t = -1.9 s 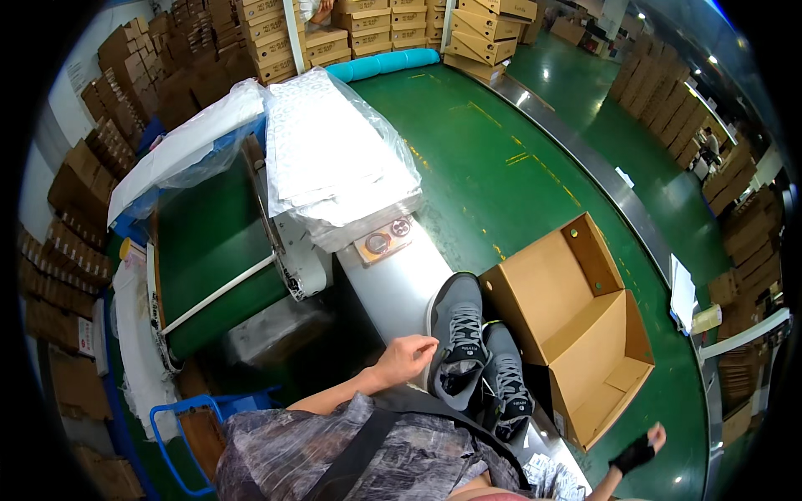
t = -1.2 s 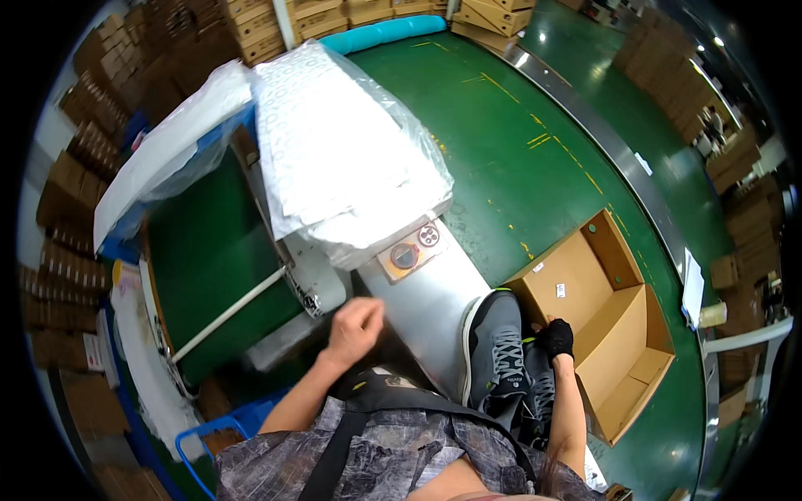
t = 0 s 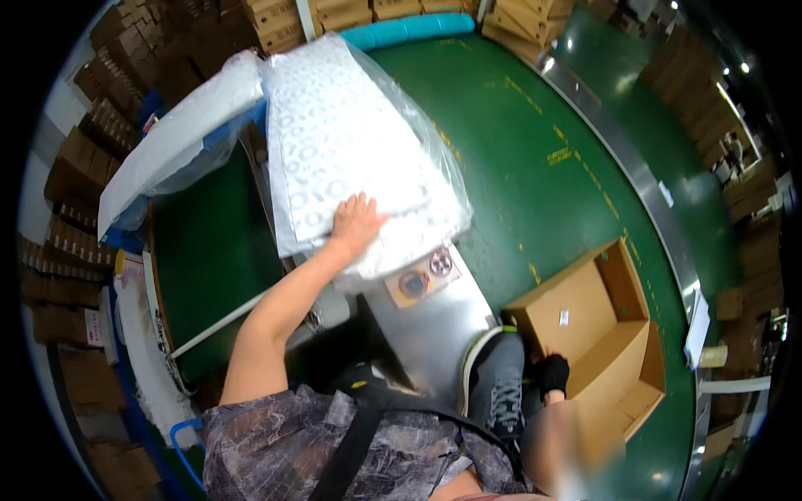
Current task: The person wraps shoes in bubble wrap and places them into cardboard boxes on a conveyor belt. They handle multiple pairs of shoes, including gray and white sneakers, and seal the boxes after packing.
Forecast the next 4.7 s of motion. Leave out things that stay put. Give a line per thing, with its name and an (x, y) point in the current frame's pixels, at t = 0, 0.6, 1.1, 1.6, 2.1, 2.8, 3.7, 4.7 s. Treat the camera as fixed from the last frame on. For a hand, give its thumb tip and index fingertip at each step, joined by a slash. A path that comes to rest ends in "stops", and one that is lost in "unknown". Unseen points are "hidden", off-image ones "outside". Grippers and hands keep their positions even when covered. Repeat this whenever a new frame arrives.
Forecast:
brown cardboard shoe box: (595, 341) (585, 329) (572, 316) stops
bunch of patterned wrapping sheets: (341, 144) (301, 106) (299, 94) (294, 89) (281, 65) (285, 62) (271, 60) (337, 107)
left hand: (386, 223)/(372, 203) (322, 154)/(320, 158) (330, 163)/(327, 165) (312, 180)/(324, 167) (307, 129)/(303, 120) (313, 111)/(301, 99) (300, 121)/(309, 111) (312, 170)/(313, 152)
right hand: (533, 357)/(544, 352) (527, 330)/(544, 308) (353, 229)/(365, 207) (348, 185)/(346, 180) (365, 208)/(374, 181) (367, 186)/(371, 185) (359, 228)/(364, 223) (506, 453)/(521, 457)

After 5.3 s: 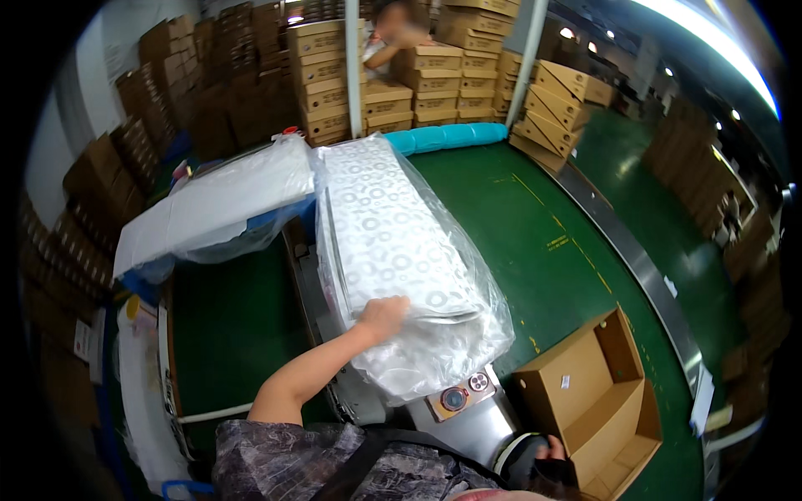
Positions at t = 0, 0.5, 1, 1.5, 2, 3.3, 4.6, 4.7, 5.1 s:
gray sneaker: (518, 457) (518, 457) (518, 457) (518, 457) (518, 457) (518, 457) (518, 457) (518, 457) (513, 482)
white patterned wrapping sheet: hidden hidden hidden hidden (425, 325) (420, 312) (521, 383) (529, 385) (541, 359)
bunch of patterned wrapping sheets: (388, 232) (385, 244) (384, 236) (384, 234) (372, 213) (371, 203) (388, 253) stops
left hand: (392, 316)/(396, 308) (393, 322)/(394, 318) (391, 322)/(391, 319) (390, 325)/(390, 315) (391, 275)/(381, 260) (382, 261)/(380, 245) (416, 345)/(434, 303) (430, 354)/(451, 317) (512, 457)/(531, 433)
right hand: (542, 452)/(552, 437) (636, 401)/(642, 393) (473, 455)/(485, 440) (484, 438)/(498, 425) (452, 353)/(451, 341) (422, 344)/(437, 305) (628, 452)/(644, 433) (605, 468)/(624, 448) outside/(538, 498)

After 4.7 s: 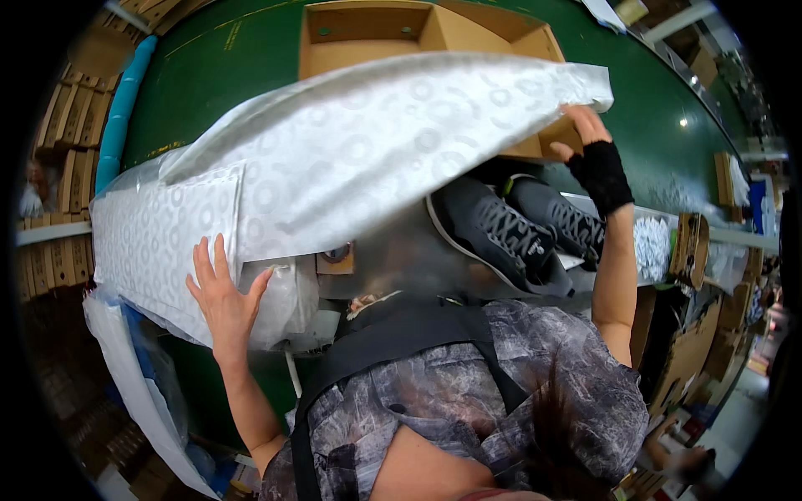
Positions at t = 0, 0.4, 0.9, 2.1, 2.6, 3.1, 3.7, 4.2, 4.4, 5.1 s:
gray sneaker: (499, 238) (497, 238) (509, 248) (438, 242) stops
gray sneaker: (560, 219) (560, 219) (560, 219) (545, 217) stops
white patterned wrapping sheet: (388, 144) (372, 112) (372, 112) (372, 112) (359, 109) (406, 59) (443, 79) (436, 77) (449, 74) (440, 69)
left hand: (256, 273)/(218, 239) (433, 258)/(418, 217) (489, 197)/(485, 180) (500, 246)/(485, 223) (303, 236)/(295, 210) (352, 156)/(344, 115) (300, 124)/(259, 117) (319, 116)/(307, 120) (335, 117)/(326, 119) (315, 120)/(308, 124)
right hand: (564, 149)/(562, 112) (540, 248)/(531, 230) (530, 205)/(508, 192) (505, 207)/(495, 191) (490, 128)/(473, 127) (575, 62)/(577, 59) (592, 98)/(595, 96) (516, 199)/(512, 195) (512, 222)/(509, 219) (491, 243)/(497, 240)

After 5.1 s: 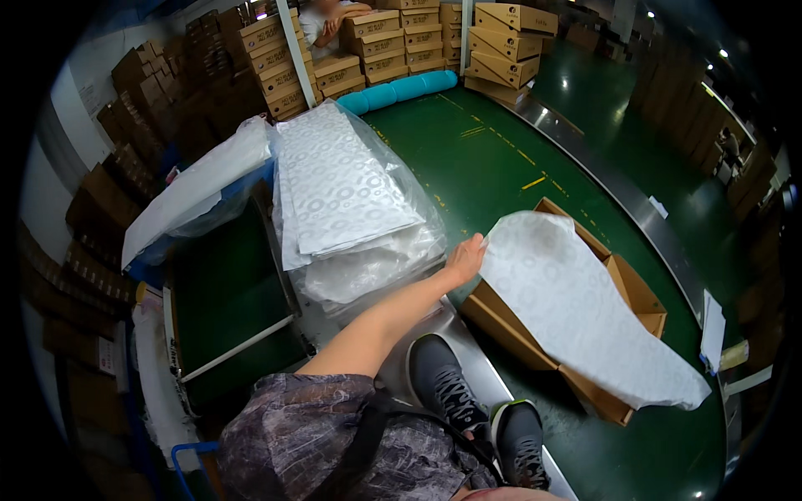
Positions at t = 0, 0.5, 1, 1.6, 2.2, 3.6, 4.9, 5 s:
gray sneaker: (447, 388) (567, 348) (518, 278) (544, 277) (454, 370) hidden hidden hidden
white patterned wrapping sheet: (576, 307) (593, 301) (589, 260) (586, 275) (530, 267) (325, 186) (308, 167) (324, 166)
left hand: (484, 248)/(479, 245) (478, 233)/(471, 235) (505, 243)/(505, 239) (486, 218)/(477, 227) (448, 176)/(449, 187) (270, 151)/(283, 162) (304, 247)/(304, 252) (306, 244)/(304, 249)
right hand: (472, 433)/(477, 437) (577, 410)/(575, 404) (531, 283)/(527, 298) (549, 288)/(544, 308) (463, 432)/(468, 414) (358, 234)/(343, 210) (327, 224)/(327, 197) (330, 231)/(332, 206)

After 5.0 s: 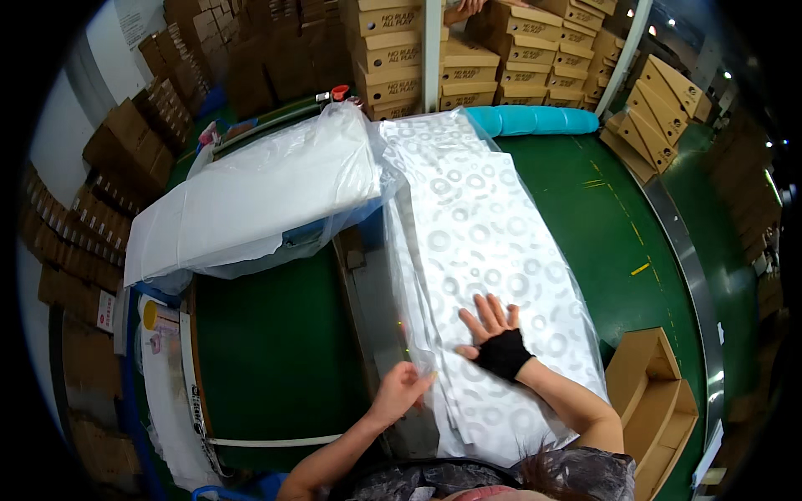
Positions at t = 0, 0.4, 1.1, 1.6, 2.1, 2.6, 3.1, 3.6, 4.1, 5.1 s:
brown cardboard shoe box: (650, 401) (650, 401) (650, 401) (650, 401) (650, 401) (650, 401) (650, 401) (645, 409) (643, 457) outside
white patterned wrapping sheet: (501, 288) (482, 274) (496, 315) (476, 292) (487, 306) (484, 305) (484, 319) (480, 312) stops
left hand: (432, 374)/(423, 373) (422, 376)/(410, 363) (492, 375)/(479, 324) (489, 367)/(471, 368) (503, 427)/(513, 381) (499, 410)/(523, 396) (530, 416)/(538, 400) (542, 399)/(542, 365) (594, 436)/(602, 417) outside
right hand: (460, 348)/(466, 308) (446, 313)/(456, 277) (558, 434)/(574, 418) (522, 443)/(534, 428) (499, 464)/(510, 443) (534, 440)/(545, 435) (545, 442)/(554, 433) (590, 463)/(612, 444) (583, 483)/(590, 481) unknown

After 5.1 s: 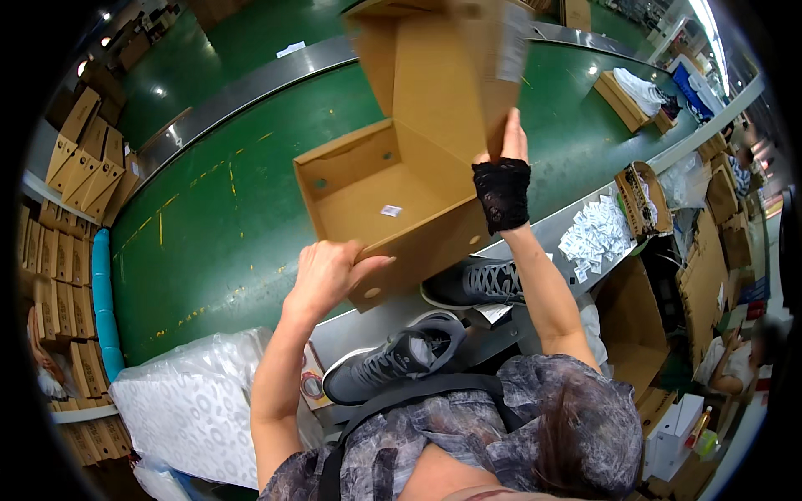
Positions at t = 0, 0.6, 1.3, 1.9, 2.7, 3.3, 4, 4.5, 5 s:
brown cardboard shoe box: (420, 163) (395, 226) (356, 242) (435, 161) (434, 205) stops
gray sneaker: (395, 359) (395, 359) (395, 359) (395, 359) (390, 359) (433, 336) (451, 364) stops
left hand: (388, 260)/(357, 263) (346, 283)/(337, 269) (401, 279)/(382, 267) (405, 267)/(388, 264) (424, 356)/(376, 362) (480, 356)/(457, 347) (537, 437)/(533, 443) (564, 419)/(568, 411) (562, 448)/(564, 438)
right hand: (491, 150)/(517, 109) (708, 327)/(705, 325) (441, 254)/(451, 199) (517, 176)/(504, 176) (525, 278)/(506, 262) (500, 300)/(495, 273) (501, 416)/(491, 422) (541, 483)/(534, 489) outside

